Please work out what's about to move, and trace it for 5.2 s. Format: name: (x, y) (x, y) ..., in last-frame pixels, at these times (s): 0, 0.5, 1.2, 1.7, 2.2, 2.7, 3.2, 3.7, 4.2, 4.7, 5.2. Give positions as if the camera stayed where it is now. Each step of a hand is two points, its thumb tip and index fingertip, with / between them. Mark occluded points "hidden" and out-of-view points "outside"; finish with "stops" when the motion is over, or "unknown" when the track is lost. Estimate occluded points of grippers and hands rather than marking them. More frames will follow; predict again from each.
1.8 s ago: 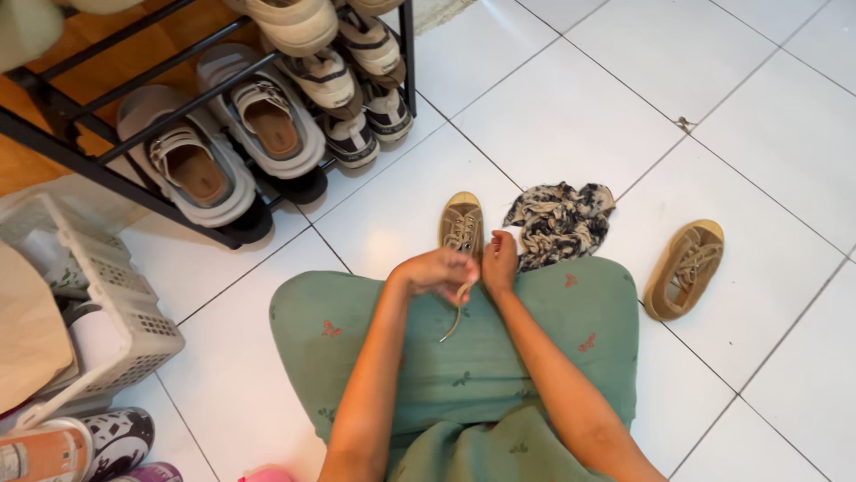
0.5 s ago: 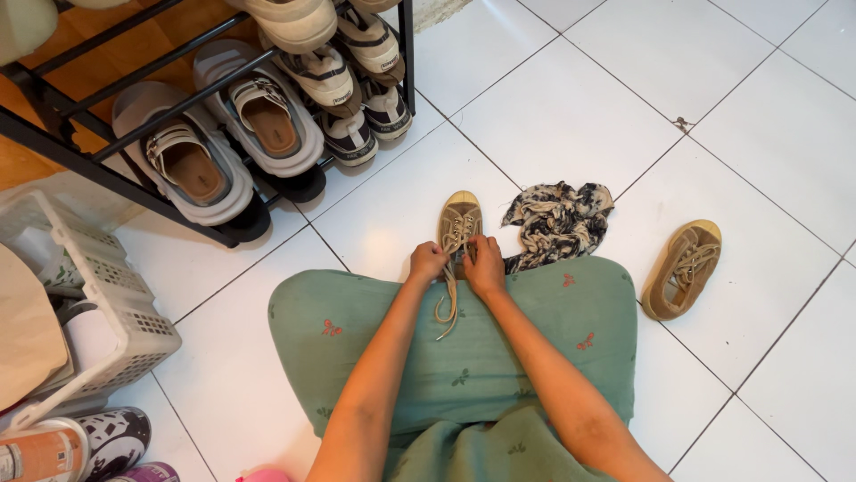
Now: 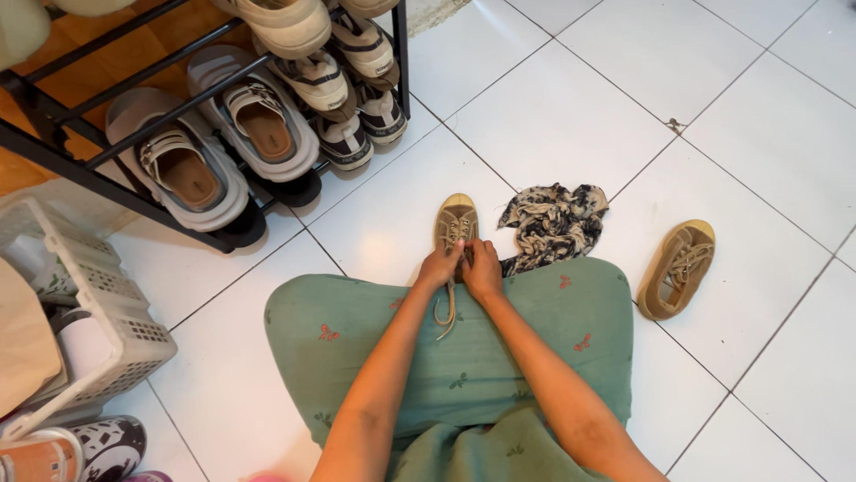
tan canvas sneaker with laces: (456, 232) (458, 229) (454, 234) (453, 229) (453, 227) (456, 231) (460, 235) (454, 268) (443, 255) (448, 252) (450, 250)
left hand: (463, 242)/(446, 242) (440, 210)/(401, 194) (435, 205)/(439, 201) (460, 243)/(459, 247) (466, 244)/(464, 244) (431, 240)/(421, 222) (443, 231)/(438, 236) (493, 215)/(486, 212) (462, 163)/(461, 204) (447, 163)/(454, 177) (470, 198)/(467, 187)
right hand: (464, 260)/(469, 245) (466, 260)/(466, 244) (475, 244)/(474, 243) (475, 244)/(474, 243) (473, 243)/(466, 241) (550, 196)/(544, 196) (587, 169)/(582, 167) (498, 178)/(492, 175) (444, 221)/(452, 220) (466, 199)/(462, 193) (492, 183)/(477, 177)

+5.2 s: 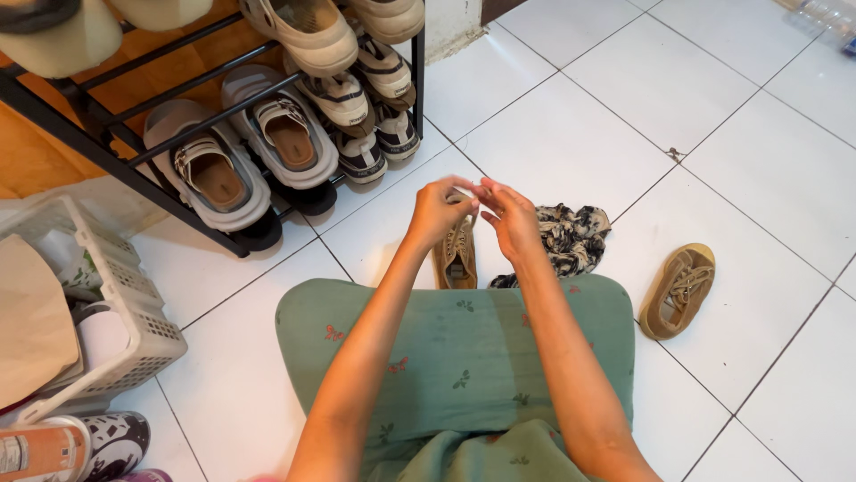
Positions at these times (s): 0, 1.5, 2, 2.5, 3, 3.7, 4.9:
left hand: (476, 199)/(473, 190) (444, 198)/(446, 204) (357, 232)/(358, 230) (425, 244)/(415, 224) (434, 254)/(433, 253) (433, 219)/(443, 225) (454, 238)/(454, 236)
right hand: (496, 188)/(483, 183) (504, 196)/(497, 202) (567, 234)/(564, 234) (481, 241)/(485, 233) (471, 253)/(475, 254) (487, 219)/(481, 224) (467, 238)/(463, 238)

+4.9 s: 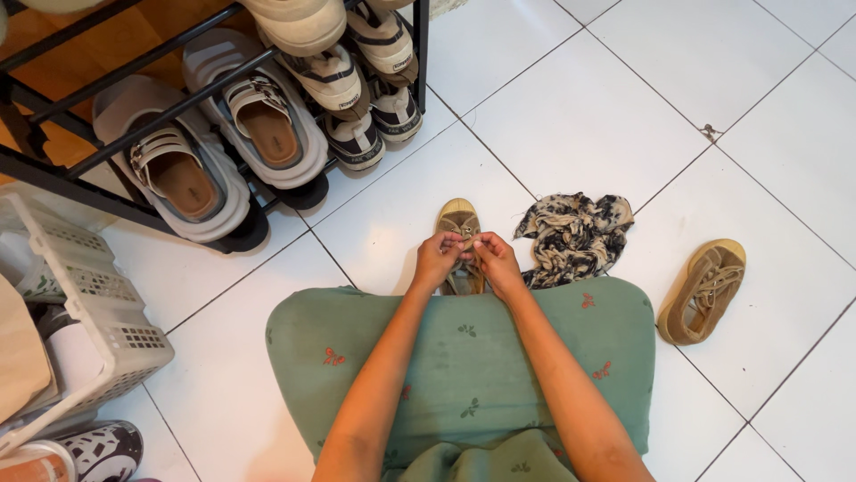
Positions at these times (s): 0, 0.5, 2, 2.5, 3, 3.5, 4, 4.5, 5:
tan canvas sneaker with laces: (460, 241) (460, 240) (462, 245) (463, 247) (460, 257) (452, 246) (188, 198) outside outside
left hand: (462, 243)/(461, 241) (460, 243)/(459, 237) (456, 209)/(445, 201) (456, 220)/(440, 208) (459, 210)/(450, 196) (449, 235)/(421, 214) (295, 202)/(240, 198) (95, 157)/(26, 129) (93, 163)/(21, 130)
right hand: (476, 242)/(471, 241) (469, 246)/(467, 250) (462, 276)/(469, 276) (468, 279)/(487, 274) (476, 282)/(482, 283) (483, 264)/(480, 264) (326, 169)/(331, 169) (119, 74)/(131, 78) (74, 72)/(98, 80)

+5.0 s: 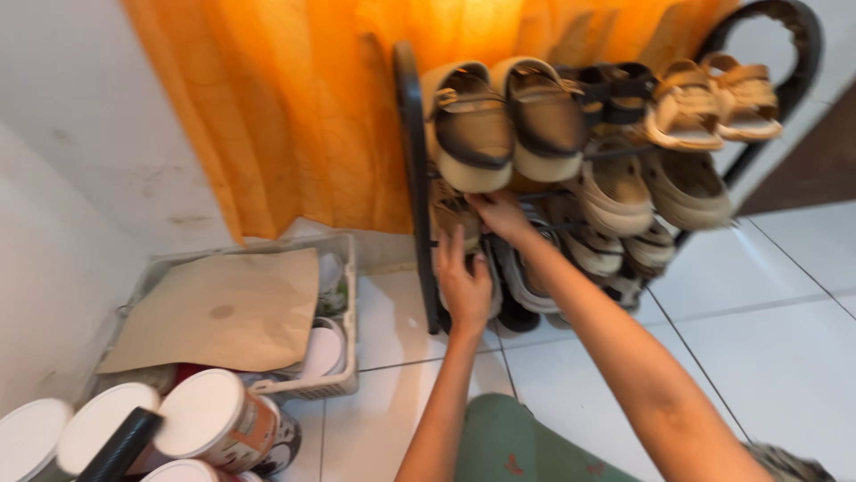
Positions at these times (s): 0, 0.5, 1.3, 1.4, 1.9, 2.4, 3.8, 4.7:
tan canvas sneaker with laces: (453, 214) (471, 210) stops
tan canvas sneaker with laces: outside outside outside outside (653, 421) (646, 418) (666, 430) (649, 424)
left hand: (478, 255)/(457, 224) (694, 418)/(695, 415) outside outside (641, 433)/(634, 425) (634, 445)/(645, 418) (654, 433)/(651, 423) (612, 388)/(611, 390)
right hand: (469, 196)/(471, 201) (768, 408)/(773, 402) outside outside (675, 459)/(679, 461) (657, 450)/(664, 437) (839, 445)/(825, 449) (661, 451)/(665, 447)

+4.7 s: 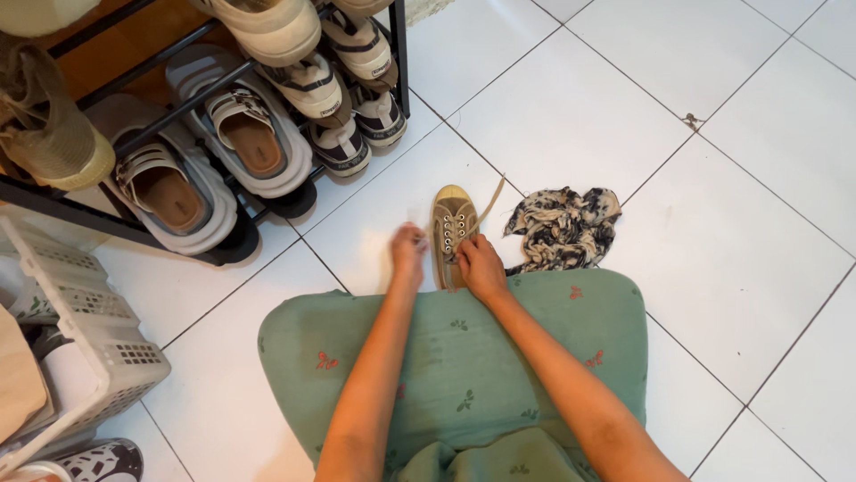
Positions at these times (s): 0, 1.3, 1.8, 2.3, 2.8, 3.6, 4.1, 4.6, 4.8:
tan canvas sneaker with laces: (455, 236) (458, 261) (456, 258) stops
left hand: (414, 224)/(416, 225) (446, 279)/(450, 268) (459, 276)/(451, 272) (374, 239)/(379, 251) (454, 272)/(452, 258) (457, 279)/(457, 270) (418, 240)/(409, 237) (424, 250)/(418, 235) (460, 267)/(463, 261)
right hand: (458, 256)/(460, 251) (469, 272)/(475, 266) (466, 280)/(463, 267) (537, 247)/(529, 244) (467, 271)/(476, 268) (476, 276)/(463, 252) (467, 269)/(470, 260) stops

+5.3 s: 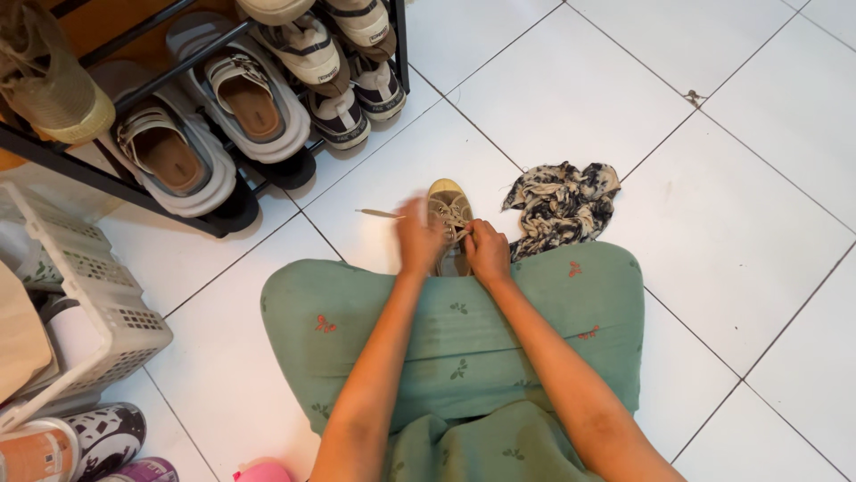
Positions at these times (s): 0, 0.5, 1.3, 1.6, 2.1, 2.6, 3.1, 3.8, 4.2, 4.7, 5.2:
tan canvas sneaker with laces: (451, 225) (452, 221) (465, 226) stops
left hand: (435, 216)/(422, 202) (452, 232)/(449, 221) (408, 209)/(403, 210) (457, 252)/(463, 227) (462, 244)/(459, 224) (456, 237)/(459, 224) (456, 234)/(460, 220) (460, 233)/(467, 222) (455, 228)/(462, 222) (457, 231)/(458, 216) (455, 227)/(457, 226)
right hand: (468, 234)/(470, 228) (470, 232)/(474, 227) (495, 214)/(493, 225) (463, 247)/(468, 249) (488, 232)/(485, 233) (469, 232)/(470, 224) (471, 232)/(475, 224) (471, 238)/(474, 224) (470, 232)/(469, 223) (472, 226)/(470, 220) (475, 229)/(475, 226)

